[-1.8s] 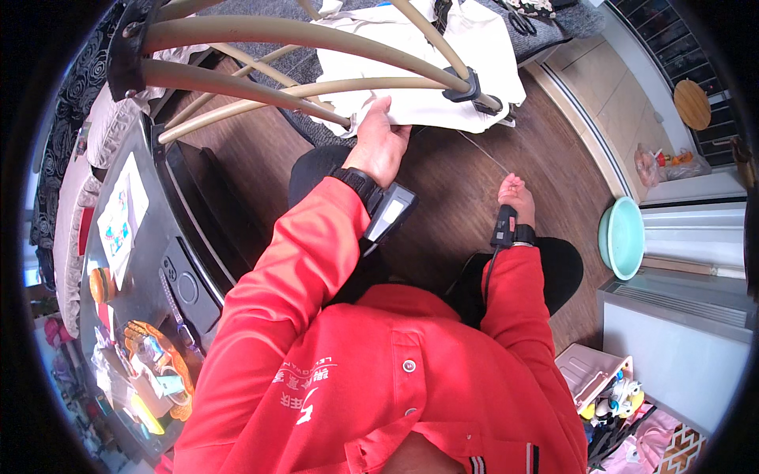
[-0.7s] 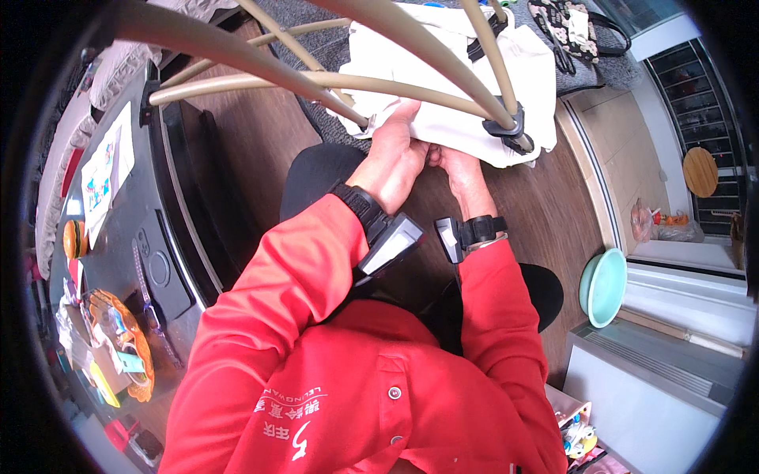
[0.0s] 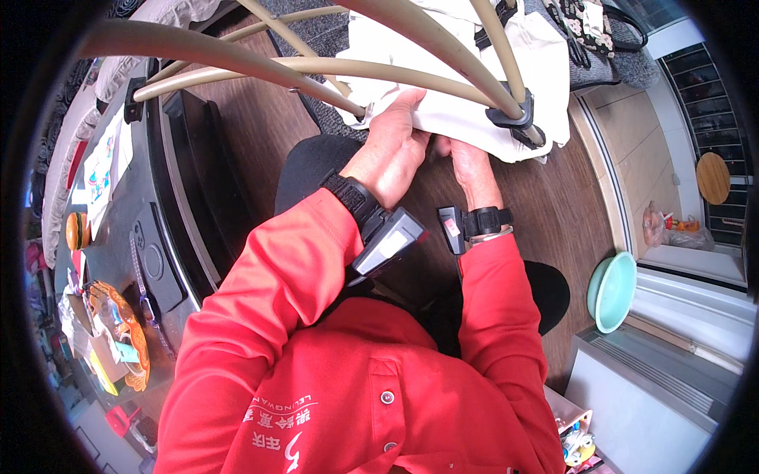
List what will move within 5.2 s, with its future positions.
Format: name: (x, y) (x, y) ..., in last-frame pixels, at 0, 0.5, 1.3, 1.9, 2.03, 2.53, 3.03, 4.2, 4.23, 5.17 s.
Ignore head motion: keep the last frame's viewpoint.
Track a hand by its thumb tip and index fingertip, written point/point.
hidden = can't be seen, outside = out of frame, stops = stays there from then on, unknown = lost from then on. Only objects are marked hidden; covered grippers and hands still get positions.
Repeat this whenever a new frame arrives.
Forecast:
folding stool with tan legs and white fabric seat: (413, 66) (413, 66) (411, 65) (410, 64) (412, 63) (414, 57) (401, 52) (406, 53) (407, 54) (397, 46)
sewing needle with white thread: hidden (439, 148) (437, 149) hidden hidden hidden hidden (449, 136) (447, 134) (458, 97)
left hand: (420, 87)/(415, 83) (420, 87)/(414, 84) (418, 92)/(414, 87) (421, 99)/(419, 95) (421, 96)/(417, 93) (420, 94)/(420, 90) (422, 94)/(422, 93) (424, 100)/(426, 93) (423, 100)/(425, 93) (375, 97)/(377, 96)
right hand: (447, 114)/(440, 125) (447, 113)/(448, 110) (442, 110)/(445, 103) (438, 108)/(432, 106) (445, 111)/(436, 106) (467, 139)/(471, 131) (436, 73)/(442, 73) (455, 140)/(455, 137) (452, 133)/(453, 132) (468, 100)/(472, 102)

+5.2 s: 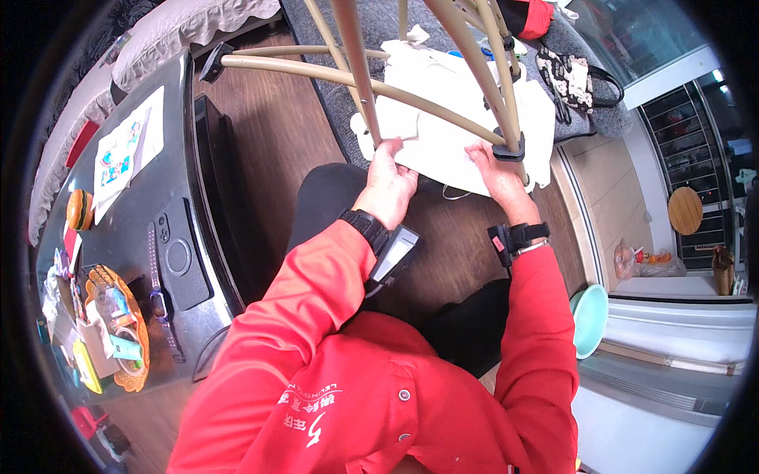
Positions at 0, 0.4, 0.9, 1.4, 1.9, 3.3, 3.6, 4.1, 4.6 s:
sewing needle with white thread: (464, 148) (459, 141) (416, 130) (428, 135) hidden (421, 150) (467, 138) hidden hidden
left hand: (398, 142)/(398, 140) (399, 138)/(400, 136) (398, 140)/(406, 137) (402, 136)/(410, 134) (414, 149)/(418, 143) (386, 150)/(405, 148) (391, 141)/(405, 144) (397, 134)/(409, 135) (400, 131)/(412, 130)
right hand: (472, 152)/(473, 153) (468, 147)/(466, 146) (421, 128)/(422, 125) (432, 131)/(432, 132) (418, 127)/(421, 128) (430, 155)/(430, 152) (467, 132)/(473, 131) (406, 126)/(415, 122) (420, 125)/(425, 119)

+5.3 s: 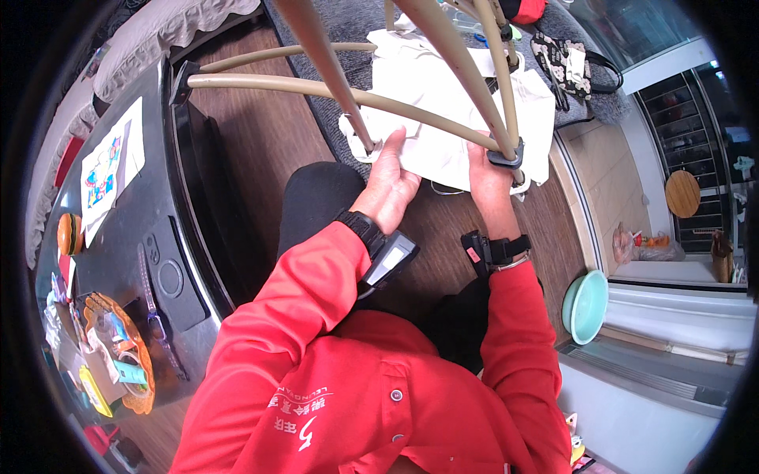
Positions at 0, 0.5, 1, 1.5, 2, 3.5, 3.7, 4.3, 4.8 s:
folding stool with tan legs and white fabric seat: (413, 95) (415, 100) (412, 95) (407, 90) (414, 64) (401, 54) (398, 61) (403, 74) (404, 75)
sewing needle with white thread: (467, 145) (462, 144) (454, 159) (441, 182) (478, 128) hidden hidden (479, 158) (450, 147)
left hand: (402, 127)/(406, 126) (402, 132)/(410, 129) (410, 145)/(415, 135) (343, 147)/(380, 150) (352, 108)/(381, 120) (388, 104)/(406, 105) (386, 109)/(408, 113) (383, 117)/(406, 126) (383, 118)/(404, 126)
right hand: (473, 141)/(479, 139) (465, 130)/(472, 136) (405, 129)/(410, 128) (455, 185)/(460, 178) (482, 130)/(488, 126) (525, 43)/(526, 45) (536, 68)/(537, 68) (486, 159)/(487, 156) (457, 150)/(459, 145)

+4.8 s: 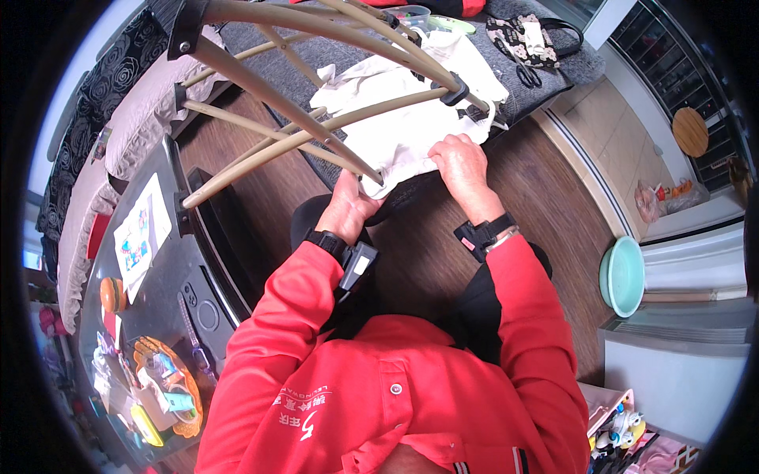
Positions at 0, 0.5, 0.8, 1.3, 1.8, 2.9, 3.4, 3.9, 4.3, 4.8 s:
left hand: (361, 147)/(383, 149) (361, 147)/(382, 148) (358, 148)/(382, 148) (348, 150)/(380, 140) (362, 167)/(381, 149) (363, 161)/(383, 151) (364, 162)/(383, 151) (363, 160)/(380, 150) (365, 159)/(386, 152) (359, 172)/(370, 169)
right hand: (435, 157)/(435, 152) (389, 154)/(402, 152) (399, 146)/(405, 145) (386, 151)/(401, 139) (390, 155)/(392, 139) (384, 149)/(388, 142) (378, 146)/(377, 131) (360, 157)/(360, 147) (386, 147)/(384, 142) (395, 134)/(391, 132)

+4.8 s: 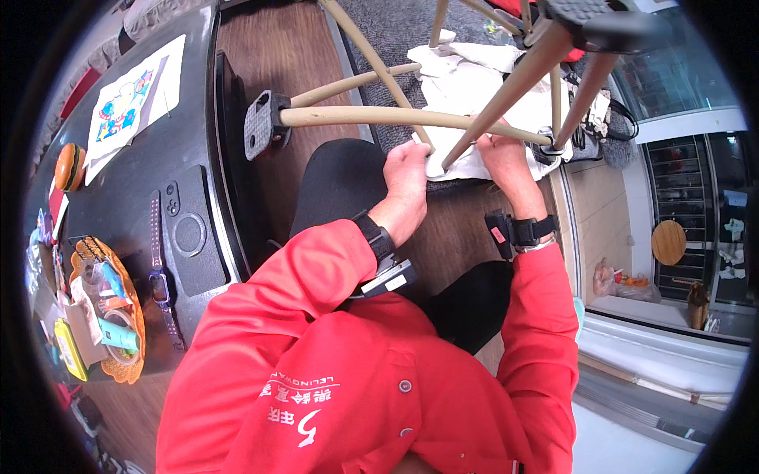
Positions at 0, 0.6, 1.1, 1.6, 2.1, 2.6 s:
right hand: (477, 129)/(472, 125) (458, 139)/(459, 129) (457, 140)/(459, 129) (454, 147)/(455, 136) (454, 141)/(453, 152) (440, 140)/(452, 155)

